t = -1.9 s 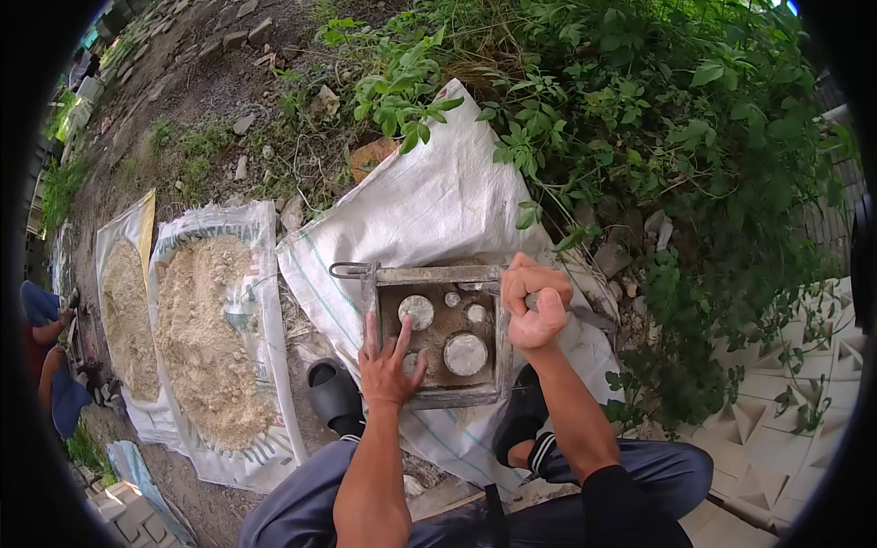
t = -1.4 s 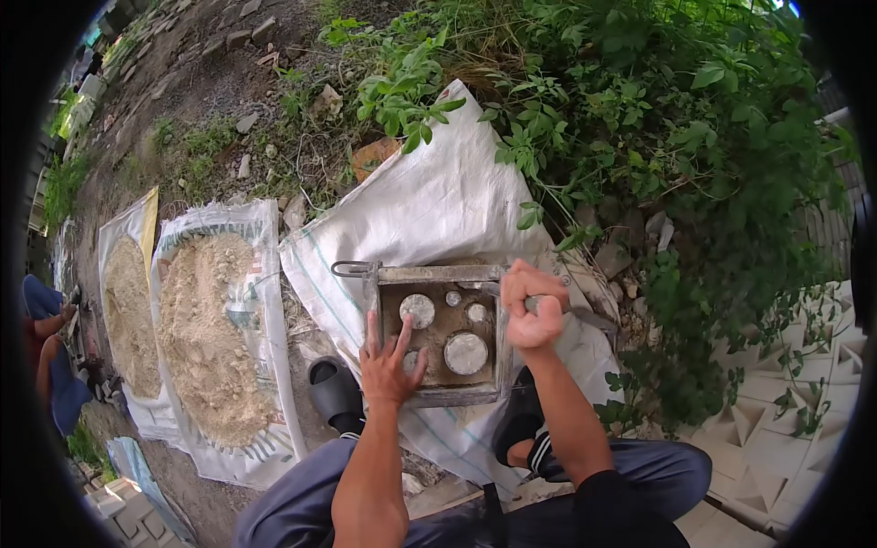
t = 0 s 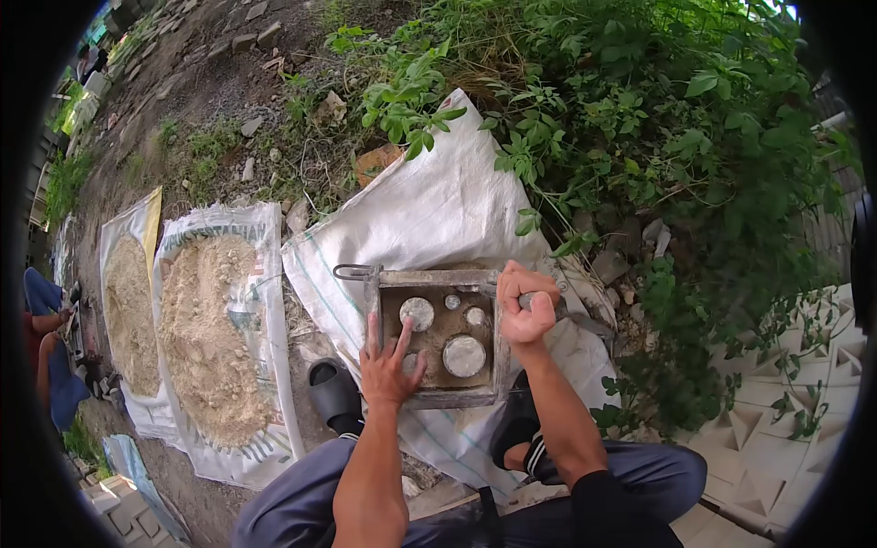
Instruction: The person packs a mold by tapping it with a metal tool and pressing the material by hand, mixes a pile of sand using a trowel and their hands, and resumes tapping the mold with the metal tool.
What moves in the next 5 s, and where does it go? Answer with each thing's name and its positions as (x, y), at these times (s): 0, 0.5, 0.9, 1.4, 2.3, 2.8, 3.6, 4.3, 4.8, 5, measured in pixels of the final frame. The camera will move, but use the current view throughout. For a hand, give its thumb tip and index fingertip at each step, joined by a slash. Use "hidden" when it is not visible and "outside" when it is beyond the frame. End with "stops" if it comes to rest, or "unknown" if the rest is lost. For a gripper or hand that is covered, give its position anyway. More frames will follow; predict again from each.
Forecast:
metal tamping rod: (523, 299) (512, 300) (517, 312) (675, 325) (744, 326) (702, 374) (556, 359) (534, 361) stops
metal trowel: (581, 316) (581, 316) (581, 316) (581, 316) (581, 316) (581, 316) (581, 316) (581, 316) (554, 309) (552, 312)
left hand: (422, 354)/(411, 318) (421, 353)/(410, 319) (421, 357)/(410, 321) (429, 344)/(424, 322) (473, 301)/(461, 298) (424, 337)/(424, 328) (421, 400)/(418, 382) (424, 393)/(418, 369) (441, 375)/(441, 354) (388, 384)/(387, 360)
right hand: (539, 289)/(520, 306) (567, 311)/(537, 323) (533, 310)/(516, 318) (803, 305)/(736, 346) (804, 304)/(766, 345) (773, 315)/(720, 361) (546, 357)/(553, 354) (542, 335)/(536, 328) (568, 323)/(576, 305) (566, 334)/(572, 323)

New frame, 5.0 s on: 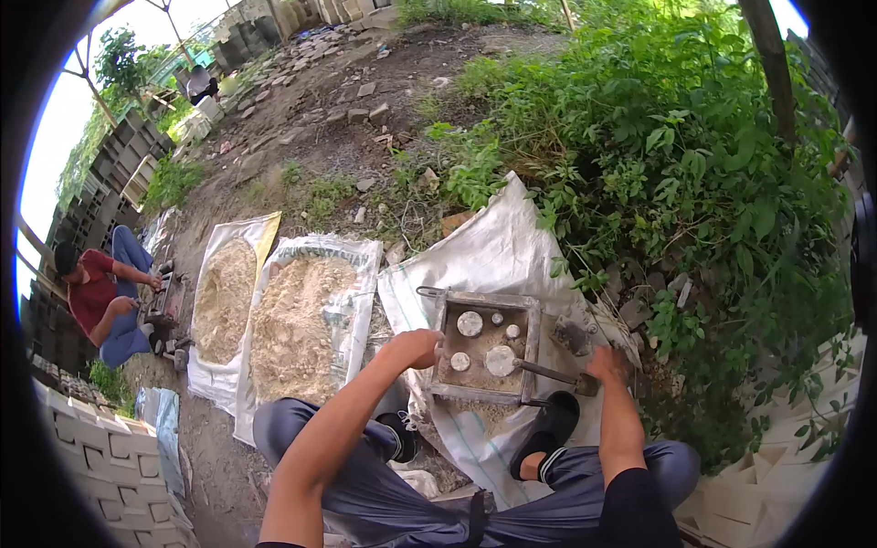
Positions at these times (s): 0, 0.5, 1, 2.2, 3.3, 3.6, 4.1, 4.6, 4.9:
metal trowel: (578, 342) (553, 285) (346, 324) (274, 280) (270, 297) (279, 308) (286, 305) (378, 280) (498, 351)
left hand: (438, 353)/(441, 341) (300, 300)/(304, 289) (318, 358)/(316, 353) (281, 315)/(268, 315) (262, 313)/(264, 311) (262, 313)/(266, 309) (264, 299)/(270, 291) (330, 226)/(340, 214) (466, 281)/(475, 273)
right hand: (590, 363)/(597, 356) (576, 291)/(587, 281) (371, 343)/(378, 328) (292, 295)/(298, 284) (293, 316)/(294, 305) (295, 325)/(298, 315) (295, 325)/(301, 319) (373, 296)/(385, 292) (484, 360)/(493, 359)

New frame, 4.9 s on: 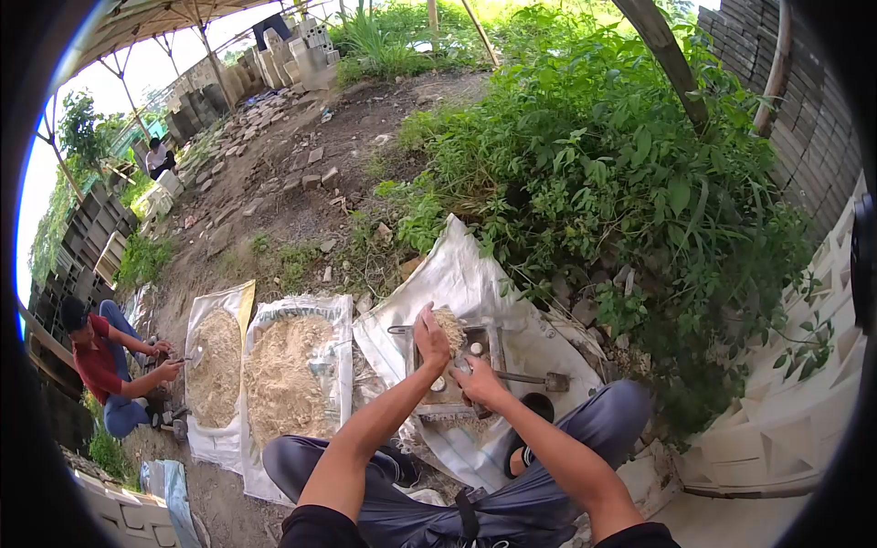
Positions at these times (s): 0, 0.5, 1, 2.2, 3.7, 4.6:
metal tamping rod: (532, 379) (532, 379) (532, 379) (510, 378) (489, 299) (471, 313)
metal trowel: (459, 359) (485, 358) (495, 351) (539, 366) stops
left hand: (424, 310)/(431, 303) (436, 326)/(449, 322) (434, 316)/(442, 319) (452, 381)/(461, 363) (442, 381)/(434, 352) (440, 378)/(433, 351)
right hand: (451, 370)/(459, 369) (471, 367)/(472, 373) (489, 358)/(486, 367) (509, 379)/(513, 376) (468, 283)/(471, 301) (483, 290)/(478, 310)

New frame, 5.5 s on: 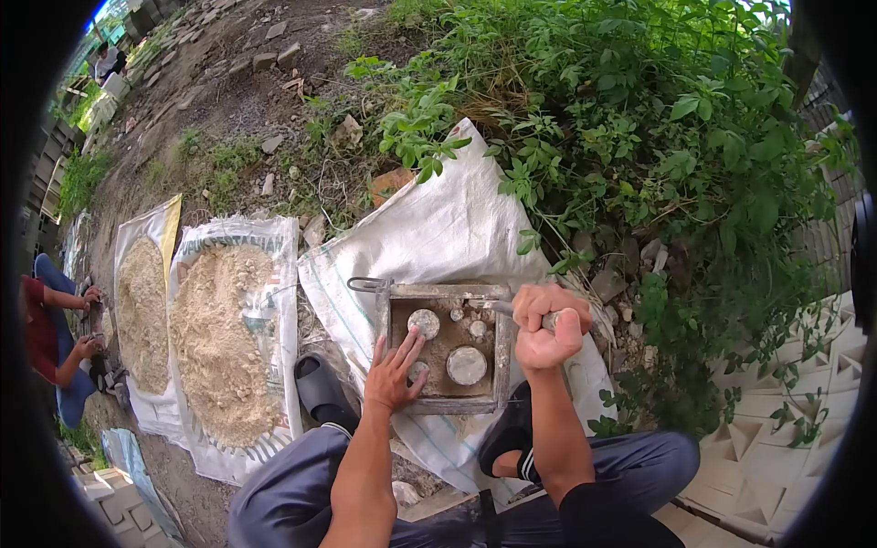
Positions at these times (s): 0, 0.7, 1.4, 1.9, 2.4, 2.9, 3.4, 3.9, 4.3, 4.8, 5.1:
right hand: (568, 307)/(540, 327) (539, 297)/(522, 315) (564, 296)/(538, 317) (547, 284)/(529, 307) (543, 299)/(522, 321) (548, 291)/(529, 314) (532, 280)/(516, 305) (567, 299)/(540, 321) (529, 286)/(517, 309) (567, 320)/(534, 334) (555, 309)/(524, 326)

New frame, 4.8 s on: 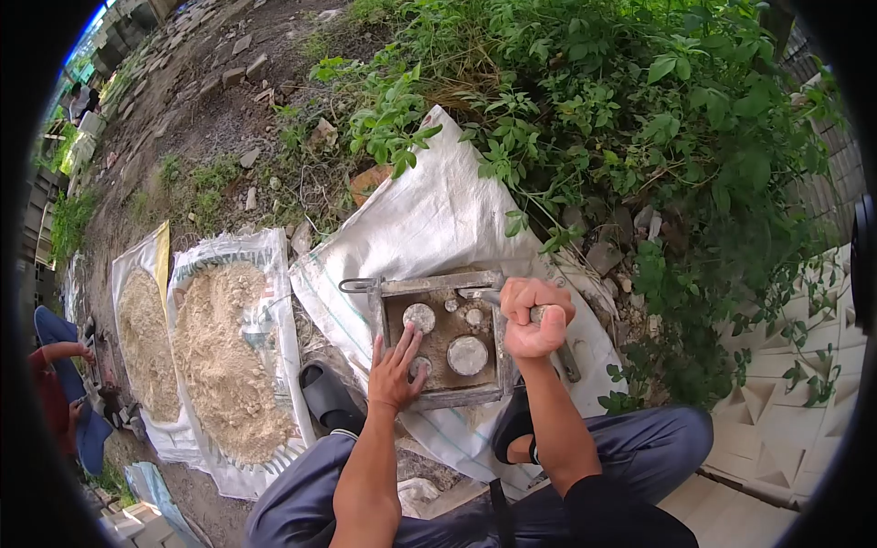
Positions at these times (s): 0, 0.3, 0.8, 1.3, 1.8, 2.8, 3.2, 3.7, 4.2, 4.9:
metal tamping rod: (500, 300) (500, 297) (512, 293) (488, 290) (489, 300) (482, 287) (476, 293) (477, 291) (495, 303) (479, 293)
right hand: (557, 302)/(526, 320) (545, 292)/(516, 312) (579, 280)/(546, 308) (539, 271)/(521, 299) (546, 302)/(521, 318) (509, 260)/(498, 288) (525, 283)/(511, 304) (507, 273)/(501, 295) (556, 310)/(525, 324) (519, 288)/(507, 305)

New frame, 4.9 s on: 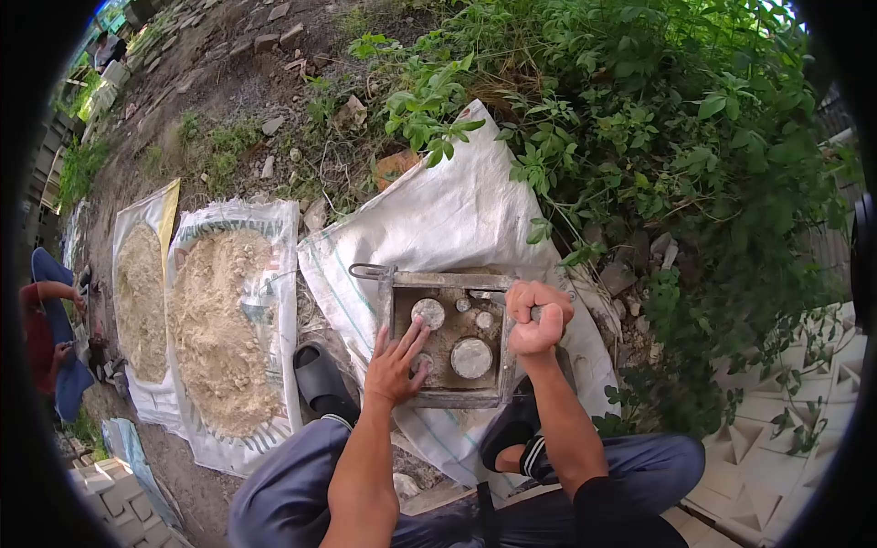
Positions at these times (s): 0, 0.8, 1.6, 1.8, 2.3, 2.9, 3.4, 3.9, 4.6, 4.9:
metal tamping rod: (504, 300) (526, 309) (523, 299) (506, 296) (516, 303) (518, 298) (535, 297) (519, 295) (528, 300) (528, 299)
right hand: (549, 301)/(530, 316) (582, 302)/(549, 322) (597, 278)/(556, 306) (551, 278)/(530, 300) (581, 308)/(550, 324) (585, 294)/(548, 312) (611, 291)/(566, 312) (567, 287)/(538, 305) (605, 295)/(564, 315) (601, 292)/(562, 315)

